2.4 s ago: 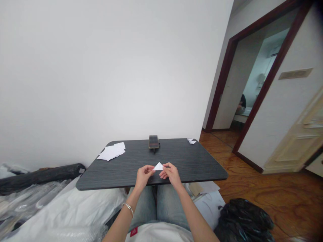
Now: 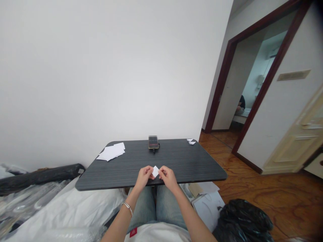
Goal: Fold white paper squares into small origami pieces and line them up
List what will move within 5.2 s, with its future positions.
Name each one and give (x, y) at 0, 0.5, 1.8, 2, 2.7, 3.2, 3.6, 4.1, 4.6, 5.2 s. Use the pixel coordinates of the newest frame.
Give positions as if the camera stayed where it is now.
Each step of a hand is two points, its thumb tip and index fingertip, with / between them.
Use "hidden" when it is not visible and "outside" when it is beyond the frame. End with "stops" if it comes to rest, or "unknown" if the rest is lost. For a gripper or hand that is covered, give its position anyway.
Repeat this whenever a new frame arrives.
left hand: (155, 168)/(155, 172) (155, 168)/(154, 174) (155, 169)/(155, 167) (156, 170)/(156, 168) (156, 174)/(157, 169) (157, 176)/(157, 174) (157, 173)/(157, 173) (156, 171)/(155, 173) stops

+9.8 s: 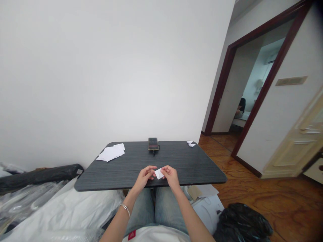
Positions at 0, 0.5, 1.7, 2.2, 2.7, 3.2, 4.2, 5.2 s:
left hand: (155, 171)/(157, 168) (156, 175)/(158, 174) (156, 173)/(156, 175) (155, 173)/(154, 176) (153, 170)/(154, 172) (155, 172)/(154, 174) (156, 173)/(155, 172) (154, 174)/(154, 175)

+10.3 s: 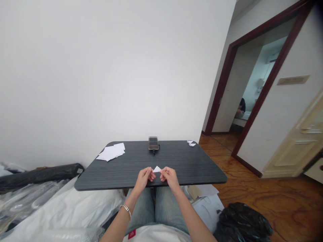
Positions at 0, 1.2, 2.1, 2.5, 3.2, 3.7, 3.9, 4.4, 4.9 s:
left hand: (152, 168)/(155, 174) (156, 170)/(156, 176) (156, 172)/(156, 173) (156, 171)/(157, 169) (157, 171)/(159, 170) (156, 175)/(159, 170) (157, 174)/(159, 168) (157, 174)/(158, 167) (157, 172)/(157, 173)

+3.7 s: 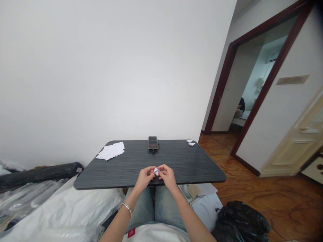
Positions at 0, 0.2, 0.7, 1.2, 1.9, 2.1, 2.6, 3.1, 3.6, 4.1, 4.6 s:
left hand: (156, 174)/(158, 169) (156, 173)/(158, 168) (156, 173)/(157, 166) (156, 171)/(156, 172) (155, 170)/(155, 172) (154, 170)/(153, 174) (156, 172)/(155, 174) (155, 169)/(154, 175) (155, 170)/(154, 175) (156, 171)/(156, 174) (159, 174)/(157, 178)
right hand: (158, 171)/(157, 169) (158, 171)/(159, 170) (160, 171)/(158, 172) (158, 171)/(158, 170) (154, 175)/(156, 177) (154, 176)/(154, 177) (154, 175)/(156, 179) (154, 176)/(157, 179) (157, 170)/(158, 175) stops

